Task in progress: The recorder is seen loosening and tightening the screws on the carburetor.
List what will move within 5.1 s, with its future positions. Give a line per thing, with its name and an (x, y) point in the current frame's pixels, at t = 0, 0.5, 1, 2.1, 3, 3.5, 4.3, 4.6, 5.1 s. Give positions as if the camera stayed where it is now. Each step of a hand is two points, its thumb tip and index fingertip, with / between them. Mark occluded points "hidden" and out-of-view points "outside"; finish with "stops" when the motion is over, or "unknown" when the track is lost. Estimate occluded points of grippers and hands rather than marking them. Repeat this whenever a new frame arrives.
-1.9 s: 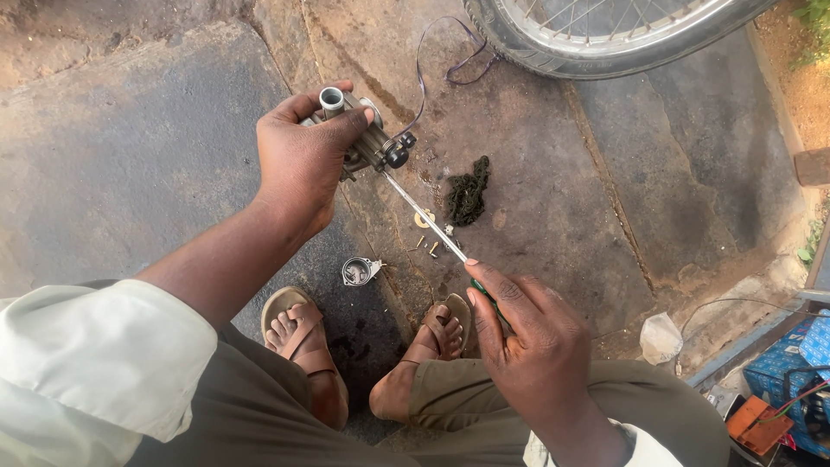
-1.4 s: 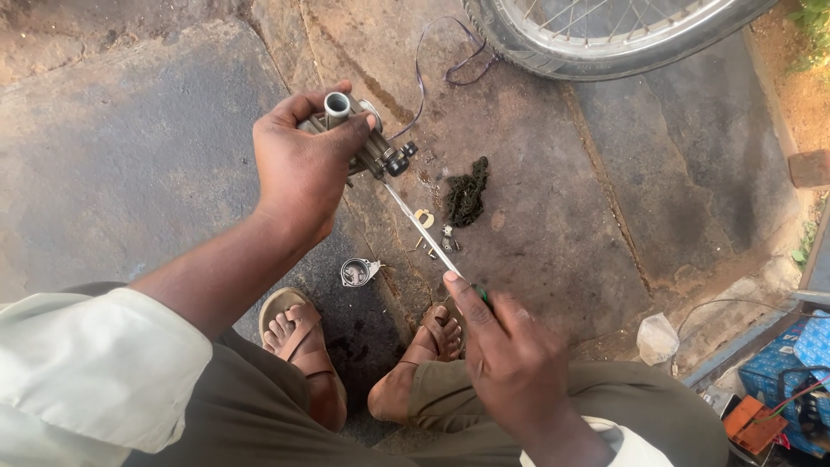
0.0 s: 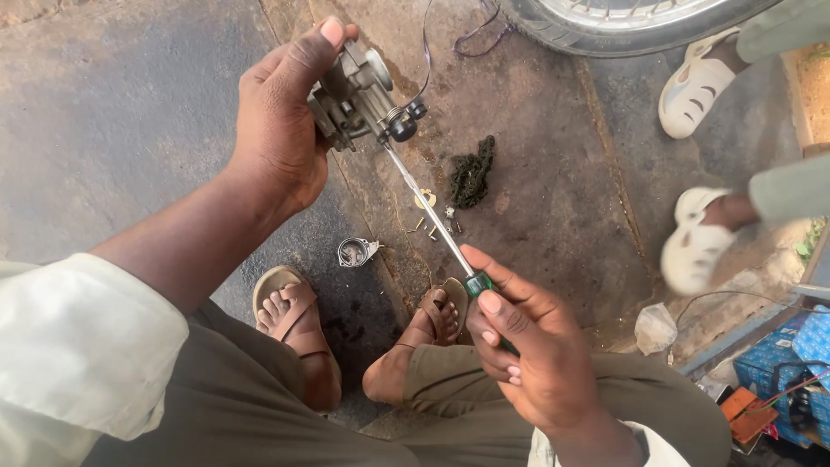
left hand: (326, 38)/(353, 39) (323, 38)/(349, 41) (382, 81)/(363, 48) (384, 84)/(364, 39) (378, 81)/(357, 45) (378, 88)/(356, 45) (381, 78)/(357, 33) (383, 81)/(360, 38) (381, 86)/(360, 50)
right hand: (493, 302)/(466, 256) (486, 305)/(470, 255) (482, 301)/(452, 256) (461, 298)/(464, 247) (470, 295)/(448, 254) (465, 298)/(445, 257) (470, 290)/(450, 256) (468, 295)/(449, 254) (461, 299)/(446, 254)

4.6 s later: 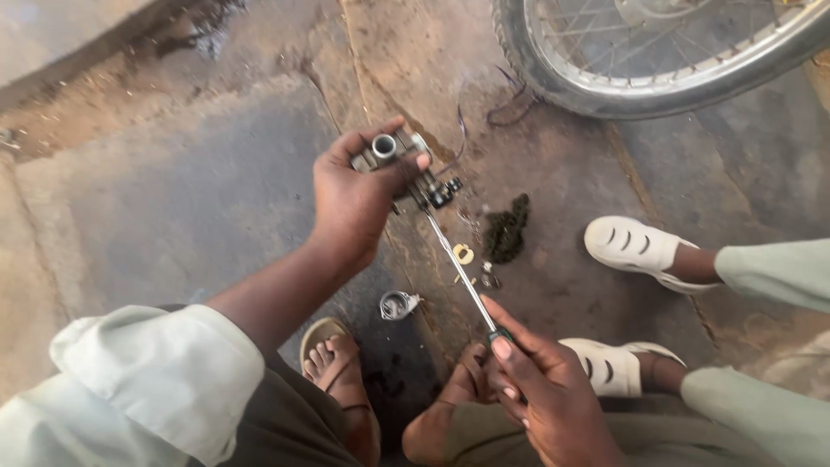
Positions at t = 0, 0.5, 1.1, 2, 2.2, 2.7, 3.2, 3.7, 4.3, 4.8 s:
metal carburetor: (406, 171) (406, 174) (398, 171) (400, 171) (398, 171) (395, 167) (397, 166) (406, 179) (401, 182) (396, 193)
green-handled screwdriver: (481, 307) (478, 309) (476, 304) (479, 309) (478, 309) (470, 300) (472, 300) (473, 312) (556, 257) (491, 258)
left hand: (424, 162)/(404, 129) (422, 165)/(405, 137) (418, 161)/(400, 128) (421, 160)/(401, 130) (417, 163)/(399, 134) (414, 157)/(396, 125) (416, 157)/(397, 124) (424, 169)/(408, 139) (412, 164)/(396, 140) (408, 171)/(398, 153)
right hand: (501, 345)/(483, 306) (494, 349)/(480, 306) (492, 345)/(484, 304) (491, 353)/(487, 307) (487, 346)/(483, 299) (482, 340)/(475, 296) (490, 336)/(473, 299) (482, 344)/(461, 330) (533, 252)/(524, 272) (481, 272)/(479, 268)

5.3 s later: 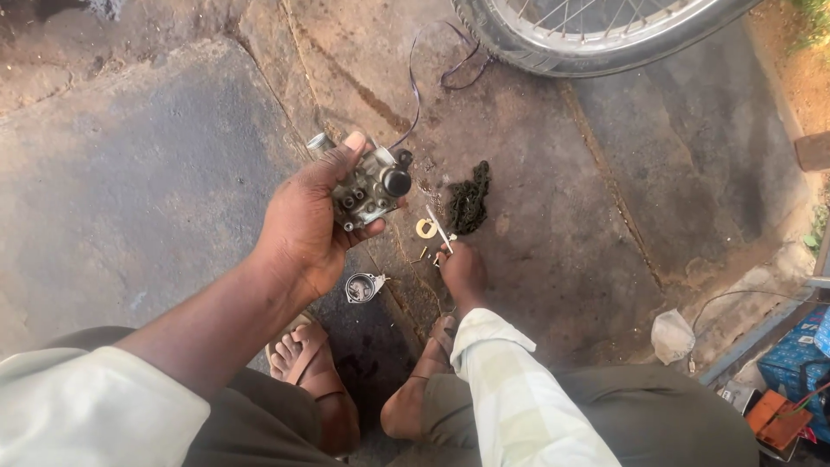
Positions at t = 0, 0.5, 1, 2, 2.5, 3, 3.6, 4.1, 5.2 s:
metal carburetor: (368, 187) (382, 200) (392, 211) (404, 237) (426, 296) (434, 292) (431, 275) (428, 285) (431, 270)
green-handled screwdriver: (447, 243) (439, 252) (450, 234) (440, 225) (522, 193) (504, 197) (537, 192) (525, 197) (533, 250)
small brass jet tube: hidden hidden hidden hidden (472, 238) (472, 242) (470, 217) (472, 225) (468, 199)
left hand: (357, 138)/(376, 164) (378, 158)/(380, 177) (400, 195)/(392, 171) (378, 158)/(401, 186) (459, 232)/(459, 243) (463, 233)/(461, 242) (446, 218)/(460, 207) (448, 227)/(459, 218) (451, 197)/(456, 207)
right hand: (438, 257)/(442, 249) (430, 257)/(439, 254) (437, 249)/(440, 246) (434, 247)/(441, 243) (480, 235)/(485, 221) (476, 250)/(480, 240) (493, 228)/(495, 218) (486, 235)/(481, 220) (485, 189)/(478, 176)

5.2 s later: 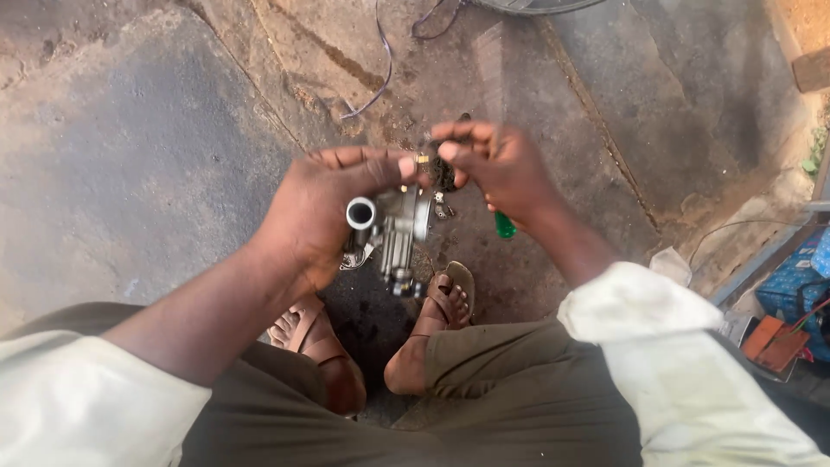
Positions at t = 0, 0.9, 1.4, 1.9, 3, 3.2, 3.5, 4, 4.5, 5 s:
metal carburetor: (393, 236) (377, 217) (377, 220) (382, 221) (415, 294) stops
green-handled screwdriver: (499, 208) (486, 226) (480, 227) (476, 225) (508, 172) (511, 171) (530, 182) (517, 168) stops
small brass jet tube: (423, 160) (395, 143) (396, 147) (403, 149) (454, 219) stops
left hand: (404, 159)/(412, 169) (383, 144)/(394, 157) (382, 149)/(392, 160) (387, 152)/(398, 160) (438, 218)/(450, 225) (438, 219)/(451, 221) (440, 213)/(450, 216) (438, 214)/(450, 216) (436, 213)/(449, 218) (439, 220)/(448, 223)
right hand: (445, 151)/(439, 138) (433, 205)/(436, 200) (424, 219)/(430, 215) (424, 231)/(426, 211) (469, 223)/(473, 220) (469, 220)/(471, 215) (463, 215)/(466, 209) (471, 210)/(468, 208) (472, 222)/(469, 217) (469, 218)/(468, 211)

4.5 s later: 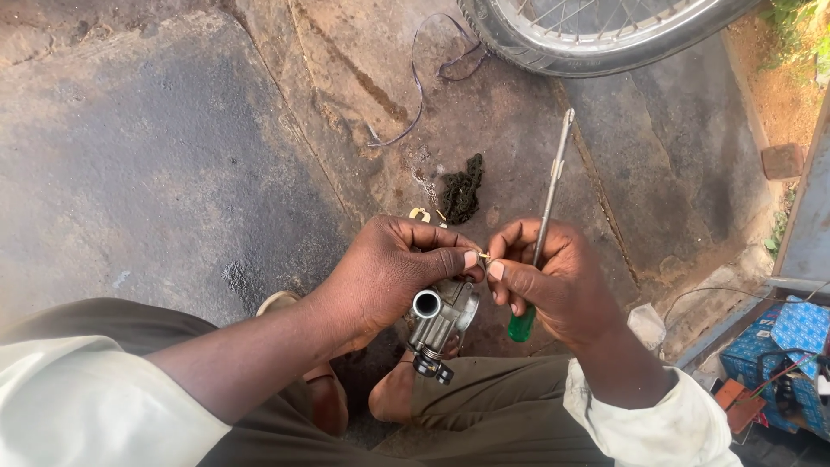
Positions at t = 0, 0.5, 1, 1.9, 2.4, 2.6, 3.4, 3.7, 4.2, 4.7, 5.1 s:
metal carburetor: (441, 327) (438, 328) (438, 323) (434, 330) (431, 329) (430, 328) (425, 302) (424, 281) (435, 237) (436, 214) (440, 207)
green-handled screwdriver: (543, 228) (543, 228) (552, 234) (566, 235) (558, 237) (553, 237) (570, 224) (570, 230) (575, 227) (556, 250) (499, 284)
small brass jet tube: (484, 257) (482, 259) (474, 254) (479, 259) (472, 259) (476, 254) (492, 237) (513, 251) (501, 245) (488, 250) (443, 258)
left hand: (468, 255)/(477, 261) (471, 262)/(475, 265) (463, 255)/(466, 259) (471, 257)/(469, 275) (468, 261)/(463, 276) (466, 262)/(461, 277) (448, 226)/(449, 247) (422, 198)/(442, 239) (425, 185)/(438, 198) (429, 191)/(418, 156) (447, 216)/(426, 159)
right hand: (498, 267)/(493, 261) (495, 263)/(493, 255) (486, 261)/(485, 248) (490, 270)/(489, 254) (485, 269)/(479, 256) (480, 270)/(474, 257) (513, 248)/(514, 243) (529, 254)/(539, 246) (517, 246)/(509, 233) (509, 258)/(503, 247) (461, 266)/(470, 262)

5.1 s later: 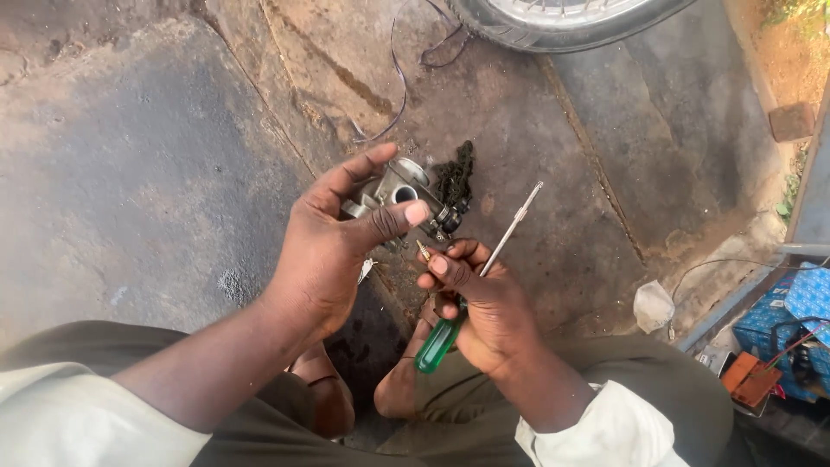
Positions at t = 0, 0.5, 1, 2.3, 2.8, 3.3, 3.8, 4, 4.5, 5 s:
metal carburetor: (411, 201) (415, 207) (411, 210) (408, 257) (430, 295) (431, 289) (403, 253) (397, 241) (395, 232) (423, 257)
green-handled screwdriver: (482, 274) (484, 266) (505, 257) (600, 242) (536, 167) (487, 215) (439, 180) (522, 166) (529, 163) (510, 183)
small brass jet tube: (424, 252) (422, 251) hidden (385, 265) (394, 294) (388, 292) (368, 260) (364, 251) (363, 243) (387, 271)
left hand: (416, 211)/(395, 153) (430, 226)/(409, 162) (430, 228)/(408, 169) (388, 196)/(402, 222) (439, 233)/(469, 217) (439, 241)/(465, 203) (389, 192)/(386, 224) (384, 176)/(417, 167) (367, 159)/(408, 137) (406, 200)/(429, 208)
right hand: (443, 259)/(453, 254) (440, 253)/(458, 253) (433, 256)/(455, 256) (575, 227)/(539, 201) (533, 230)/(508, 228) (492, 234)/(490, 218) (549, 203)/(561, 195) (592, 178)/(594, 169) (618, 172)/(632, 158) (564, 190)/(568, 177)

